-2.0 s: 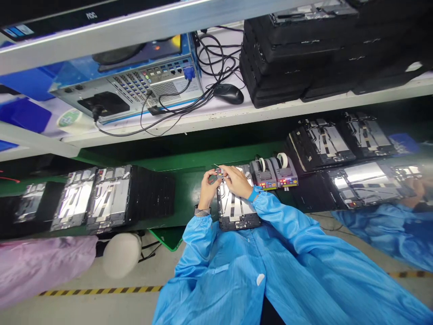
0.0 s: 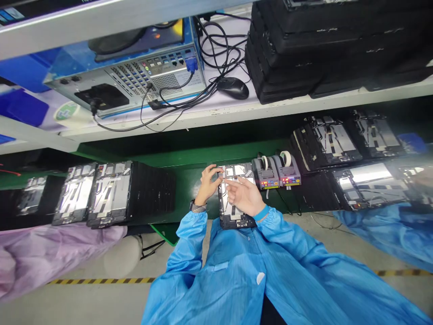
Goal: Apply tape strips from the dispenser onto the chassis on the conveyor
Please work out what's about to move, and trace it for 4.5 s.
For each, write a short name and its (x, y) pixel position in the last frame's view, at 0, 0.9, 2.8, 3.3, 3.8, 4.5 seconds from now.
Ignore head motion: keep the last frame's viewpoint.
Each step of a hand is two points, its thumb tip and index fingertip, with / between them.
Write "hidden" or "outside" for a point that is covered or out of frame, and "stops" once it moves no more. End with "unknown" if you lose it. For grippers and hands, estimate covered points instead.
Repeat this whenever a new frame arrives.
black and silver tablet chassis: (238, 196) (238, 196) hidden hidden (192, 185) (189, 190)
white tape strip: hidden hidden hidden (292, 191) (295, 192) (251, 146)
right hand: (238, 178)/(227, 179) (259, 179)/(255, 171) (291, 194)/(292, 194) (286, 190)/(291, 191) (288, 189)/(293, 192) (248, 173)/(253, 149)

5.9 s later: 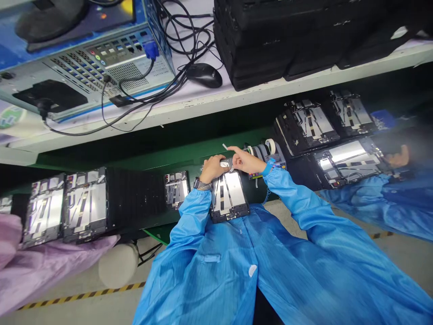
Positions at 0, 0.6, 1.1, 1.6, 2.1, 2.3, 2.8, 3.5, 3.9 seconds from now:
white tape strip: (225, 146) (224, 147) (238, 139) (236, 144) (194, 159) (194, 161) (205, 160) (207, 178) (207, 178)
left hand: (230, 168)/(226, 159) (230, 168)/(227, 159) (230, 168)/(226, 159) (208, 161)/(207, 153) (205, 179)/(200, 171) (207, 177)/(203, 170) (208, 175)/(203, 166) (207, 175)/(206, 169) (207, 175)/(207, 171)
right hand: (235, 166)/(227, 148) (234, 168)/(225, 148) (234, 165)/(238, 141) (229, 172)/(234, 148) (210, 171)/(198, 161) (210, 171)/(197, 162) (210, 179)/(205, 165) (217, 180)/(208, 175) (216, 179)/(207, 176)

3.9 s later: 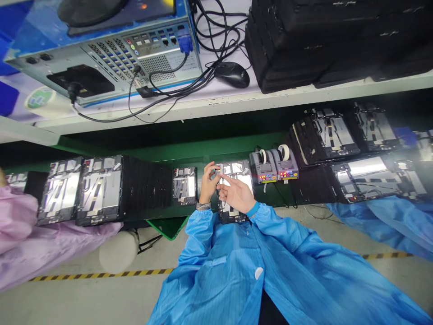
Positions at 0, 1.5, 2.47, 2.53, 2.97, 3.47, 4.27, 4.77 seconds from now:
yellow tape strip: hidden hidden (266, 186) (266, 186) (220, 172) (220, 175) (220, 178) (230, 176)
left hand: (220, 174)/(220, 170) (221, 174)/(222, 171) (213, 183)/(211, 177) (214, 184)/(212, 178) (215, 181)/(213, 175) (217, 179)/(215, 174) stops
right hand: (231, 179)/(221, 175) (237, 171)/(228, 169) (268, 188)/(269, 191) (267, 189)/(268, 191) (227, 179)/(230, 182) unknown

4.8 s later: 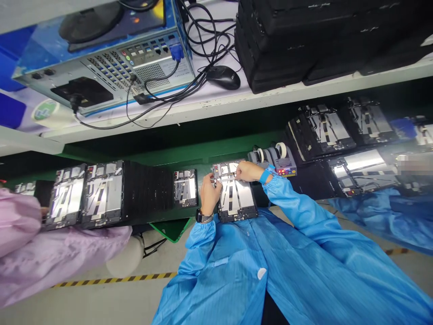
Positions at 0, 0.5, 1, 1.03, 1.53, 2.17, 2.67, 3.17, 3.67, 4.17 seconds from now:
white tape strip: hidden hidden hidden hidden hidden hidden hidden (285, 179) (290, 180) (293, 182)
left hand: (217, 182)/(213, 174) (217, 182)/(213, 174) (217, 182)/(213, 174) (217, 182)/(214, 173) (217, 182)/(214, 174) (218, 181)/(214, 175) (221, 179)/(213, 173) (228, 183)/(213, 170) (218, 192)/(215, 191) (219, 195)/(217, 193)
right hand: (237, 179)/(240, 180) (237, 176)/(241, 179) (238, 179)/(238, 181) (238, 179)/(238, 181) (239, 178)/(239, 178) (232, 177)/(240, 173) (273, 175)/(273, 180) (286, 176)/(287, 180) (285, 179)/(290, 181) (284, 180)/(292, 183)

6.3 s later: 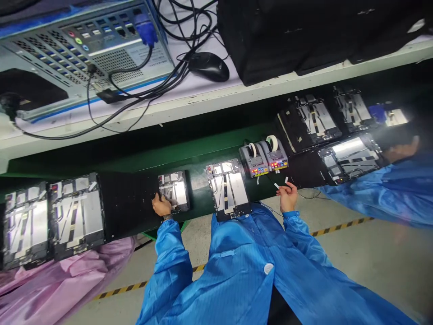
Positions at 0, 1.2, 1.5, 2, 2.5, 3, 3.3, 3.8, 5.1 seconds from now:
white tape strip: (286, 180) (234, 138) (238, 139) (226, 148) (224, 148) (223, 147) (238, 140) (219, 155) (199, 160)
left hand: (166, 195)/(160, 192) (234, 167)/(232, 158) (234, 167)/(232, 158) (233, 168)/(231, 158) (233, 168)/(231, 158) (236, 169)/(232, 158) (237, 170)/(232, 159) (204, 173)/(202, 165) (212, 177)/(208, 171)
right hand: (280, 188)/(287, 184) (238, 167)/(236, 141) (237, 166)/(238, 142) (239, 168)/(228, 150) (239, 167)/(226, 150) (237, 168)/(226, 147) (238, 164)/(239, 142) (229, 174)/(223, 156) (218, 171)/(203, 161)

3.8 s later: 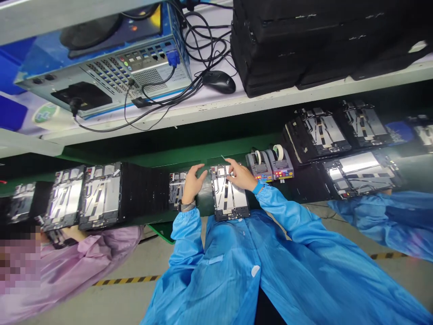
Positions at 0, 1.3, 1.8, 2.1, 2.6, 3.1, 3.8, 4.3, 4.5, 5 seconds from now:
white tape strip: (223, 157) (204, 161) (215, 158) (210, 177) (212, 177) (211, 182) hidden hidden hidden hidden
yellow tape strip: hidden hidden hidden (251, 188) (251, 188) (251, 188) (256, 190) (258, 190) (263, 187) (214, 181)
left hand: (206, 172)/(206, 165) (214, 178)/(212, 172) (215, 177)/(210, 169) (215, 177)/(210, 165) (214, 178)/(215, 172) (214, 178)/(216, 174) (216, 176)/(216, 174) (214, 180)/(215, 174) (213, 180)/(212, 173) (211, 182)/(210, 175)
right hand: (230, 176)/(226, 159) (220, 173)/(208, 162) (217, 177)/(215, 163) (216, 185)/(215, 178) (220, 180)/(216, 178) (221, 181)/(214, 184) (241, 178)/(238, 174) (260, 184)/(262, 187) (262, 185)/(265, 190) (220, 183)/(221, 185)

